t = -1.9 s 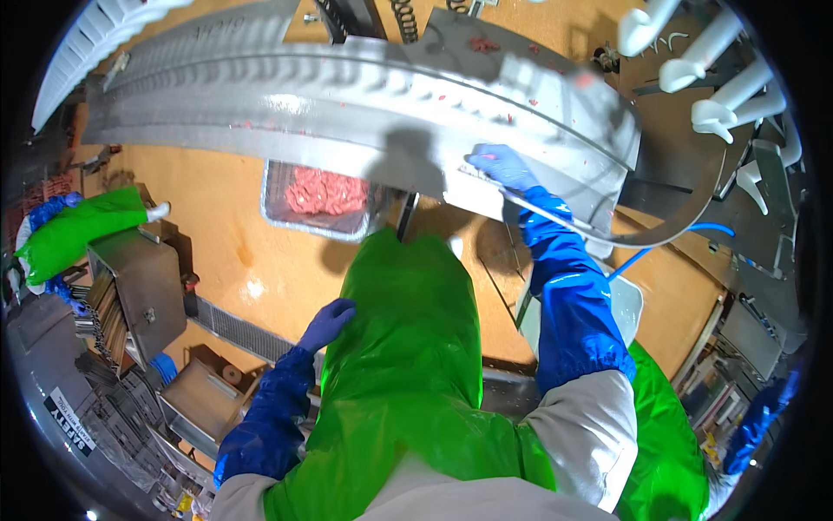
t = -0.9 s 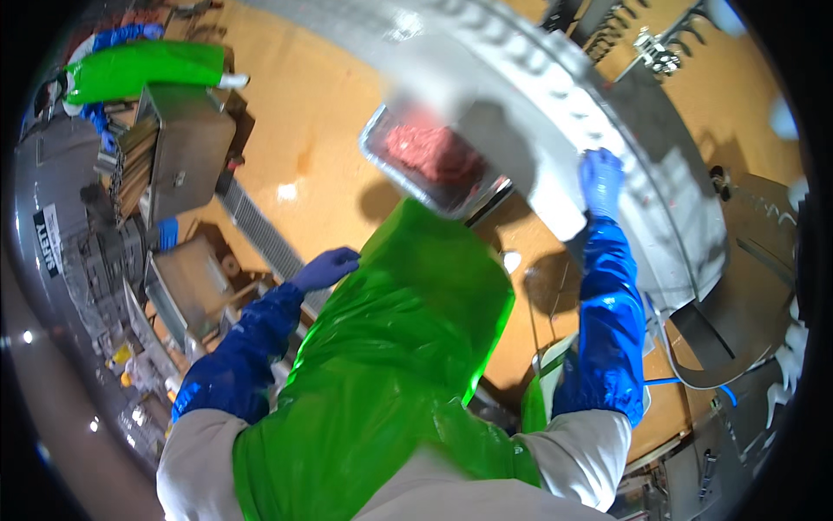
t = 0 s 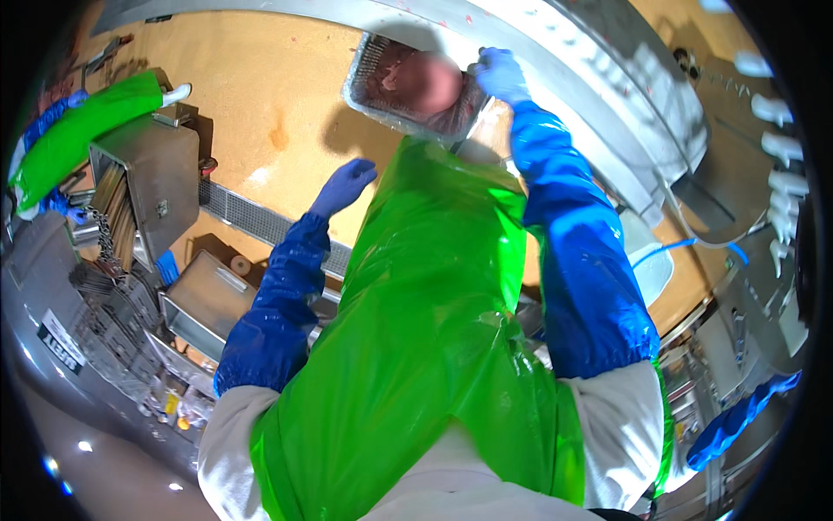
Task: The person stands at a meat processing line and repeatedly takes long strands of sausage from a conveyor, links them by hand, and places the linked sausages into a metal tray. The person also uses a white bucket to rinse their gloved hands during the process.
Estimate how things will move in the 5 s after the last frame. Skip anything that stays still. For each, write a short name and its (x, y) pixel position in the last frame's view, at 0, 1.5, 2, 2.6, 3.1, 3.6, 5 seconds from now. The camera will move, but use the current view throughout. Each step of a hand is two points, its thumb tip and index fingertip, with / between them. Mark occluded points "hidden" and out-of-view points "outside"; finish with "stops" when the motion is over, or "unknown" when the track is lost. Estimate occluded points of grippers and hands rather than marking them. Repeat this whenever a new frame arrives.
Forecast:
left hand: (374, 172)/(373, 165) (642, 223)/(626, 225) (658, 249)/(645, 246) (644, 274)/(633, 274) (642, 270)/(638, 258) (635, 213)/(628, 208) (664, 227)/(680, 213)
right hand: (474, 63)/(472, 60) (639, 263)/(642, 258) (627, 248)/(629, 240) (608, 284)/(602, 284) (606, 285)/(600, 286) (608, 280)/(603, 279) (602, 281)/(598, 279)

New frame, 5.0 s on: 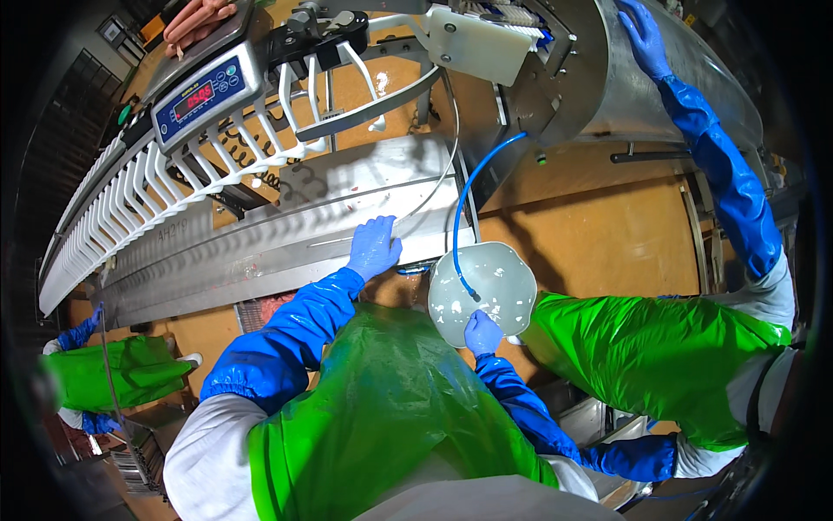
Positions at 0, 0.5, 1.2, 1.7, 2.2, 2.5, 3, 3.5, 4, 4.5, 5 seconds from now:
long strand of linked sausages (first): hidden hidden hidden (428, 129) (380, 131) (357, 178) (330, 176) (377, 183) (347, 179) (335, 176) (352, 172)
left hand: (396, 242)/(392, 220) (396, 241)/(392, 220) (399, 241)/(393, 220) (400, 180)/(360, 147) (372, 154)/(365, 139) (324, 169)/(318, 166) (307, 166)/(313, 179) (359, 179)/(362, 176) (360, 198)/(368, 183) (339, 209)/(340, 191) (314, 156)/(314, 164)
right hand: (473, 317)/(474, 319) (474, 317)/(474, 318) (475, 316)/(475, 318) (477, 316)/(477, 318) (472, 298)/(470, 301) (405, 220)/(401, 219) (318, 168)/(317, 159) (347, 203)/(357, 196) (358, 212)/(352, 225) (334, 199)/(333, 198) (324, 176)/(322, 167)

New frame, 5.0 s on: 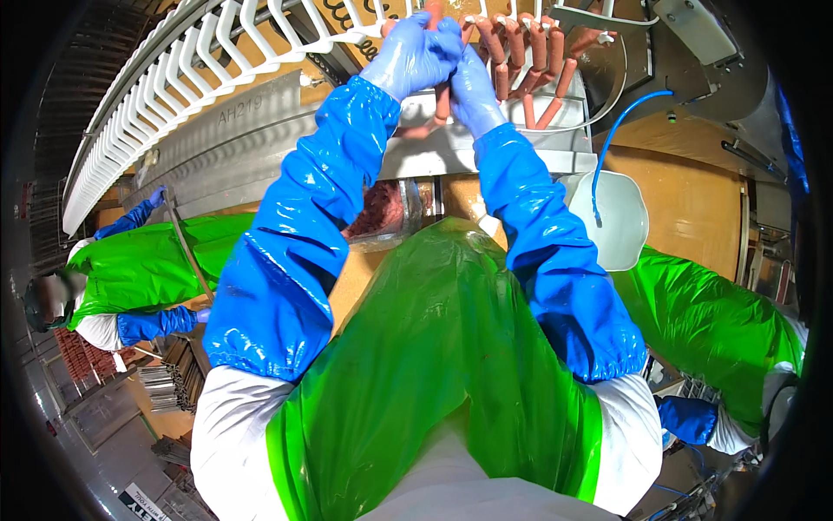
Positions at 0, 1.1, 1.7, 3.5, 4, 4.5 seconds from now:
long strand of linked sausages (first): (495, 49) (405, 95) stops
right hand: (443, 48)/(438, 38) (501, 180)/(498, 177) (492, 191)/(490, 192) (592, 200)/(576, 192) (583, 227)/(576, 234) (576, 234)/(572, 242)

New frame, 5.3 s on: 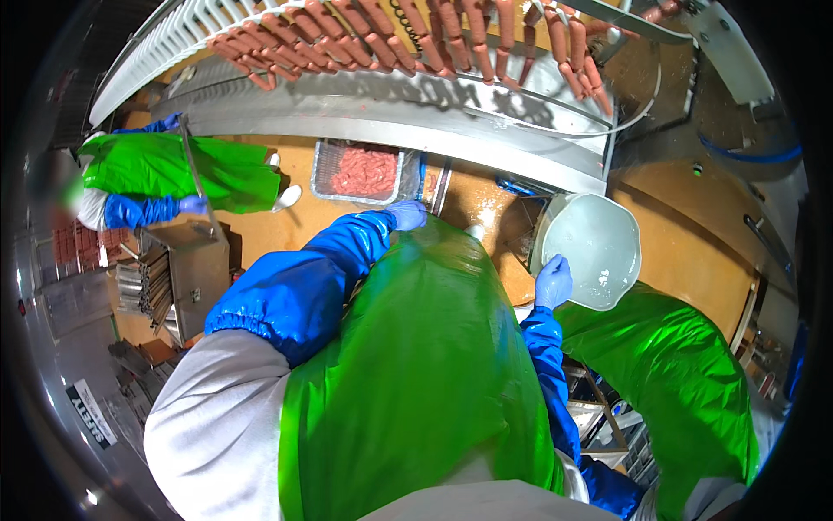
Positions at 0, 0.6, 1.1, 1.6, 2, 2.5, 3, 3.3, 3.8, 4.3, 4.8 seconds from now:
long strand of linked sausages (first): (391, 43) (391, 43) (391, 43) (391, 43) (391, 43) (391, 43) (391, 43) (391, 43) (351, 10) (349, 27) (349, 36)
left hand: (421, 222)/(420, 222) (424, 223)/(421, 222) (428, 218)/(415, 219) (383, 196)/(380, 195) (357, 208)/(357, 209) (369, 187)/(368, 194) (364, 193)/(361, 199) (369, 192)/(366, 198) (467, 133)/(482, 110) (473, 109)/(455, 107) (436, 112)/(429, 119)
right hand: (560, 255)/(554, 264) (559, 256)/(554, 266) (557, 257)/(555, 265) (588, 224)/(592, 218) (627, 131)/(632, 123) (658, 85)/(665, 84) (655, 75)/(662, 77) (647, 74)/(648, 69) (594, 49)/(580, 63) unknown

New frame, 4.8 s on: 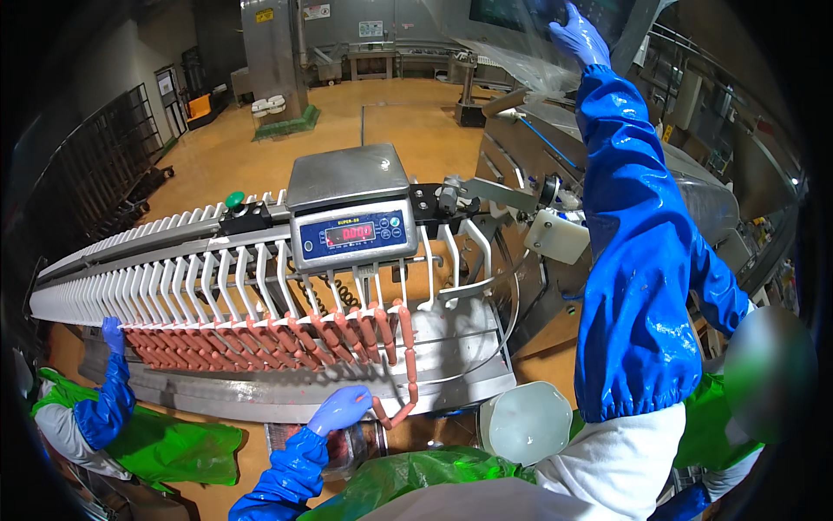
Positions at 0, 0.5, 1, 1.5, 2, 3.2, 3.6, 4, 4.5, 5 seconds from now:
long strand of linked sausages (first): (286, 345) (285, 342) (280, 340) (278, 345) (268, 345) (273, 364) (260, 364) (226, 376) (236, 360) (220, 355)
long strand of linked sausages (second): hidden hidden hidden hidden hidden (400, 373) (400, 373) (400, 373) (400, 373) (381, 347)
left hand: (369, 399)/(365, 403) (372, 400)/(369, 404) (368, 411)/(368, 414) (350, 420)/(356, 421) (335, 423)/(334, 423) (374, 349)/(374, 366) (345, 355)/(352, 365) (340, 357)/(342, 365) (329, 343)/(321, 332) (384, 332)/(388, 332)
right hand: (554, 25)/(571, 5) (570, 12)/outside (468, 44)/(469, 22) (350, 418)/(353, 429) (372, 433)/(383, 438) (380, 351)/(378, 353) (368, 360)/(370, 368) (350, 356)/(355, 358) (398, 357)/(399, 354) (410, 332)/(411, 318)

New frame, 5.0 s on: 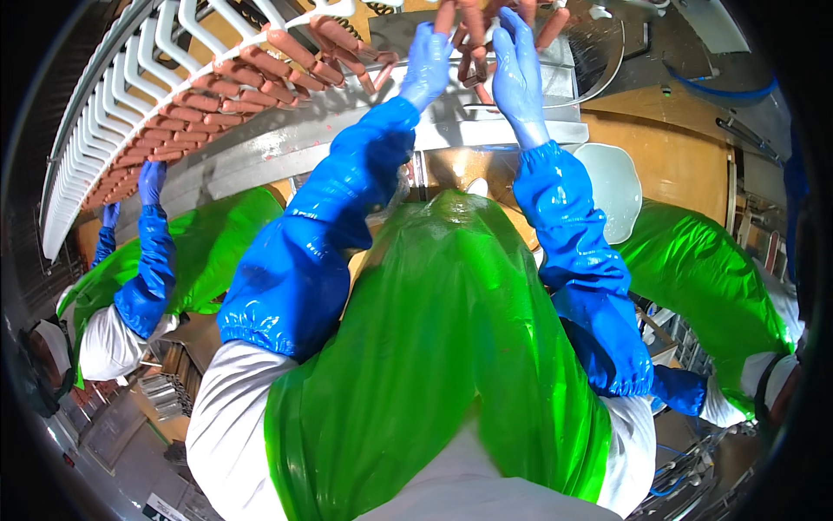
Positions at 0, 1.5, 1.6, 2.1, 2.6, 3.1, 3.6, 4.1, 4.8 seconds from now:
long strand of linked sausages (second): (484, 33) (504, 33) (487, 37) (433, 38) (374, 53) (404, 41) (499, 54) (400, 57) (261, 116)
left hand: (448, 32)/(453, 34) (449, 51)/(397, 19) (451, 62)/(414, 36) (416, 52)/(428, 59) (374, 88)/(375, 83) (323, 62)/(342, 68) (348, 241)/(357, 247) (373, 189)/(379, 193) (331, 156)/(343, 154)
right hand: (502, 32)/(499, 14) (446, 60)/(444, 58) (441, 57)/(440, 57) (415, 56)/(419, 74) (350, 55)/(354, 63) (360, 80)/(369, 77) (509, 104)/(515, 107) (425, 136)/(421, 146) (310, 132)/(311, 148)

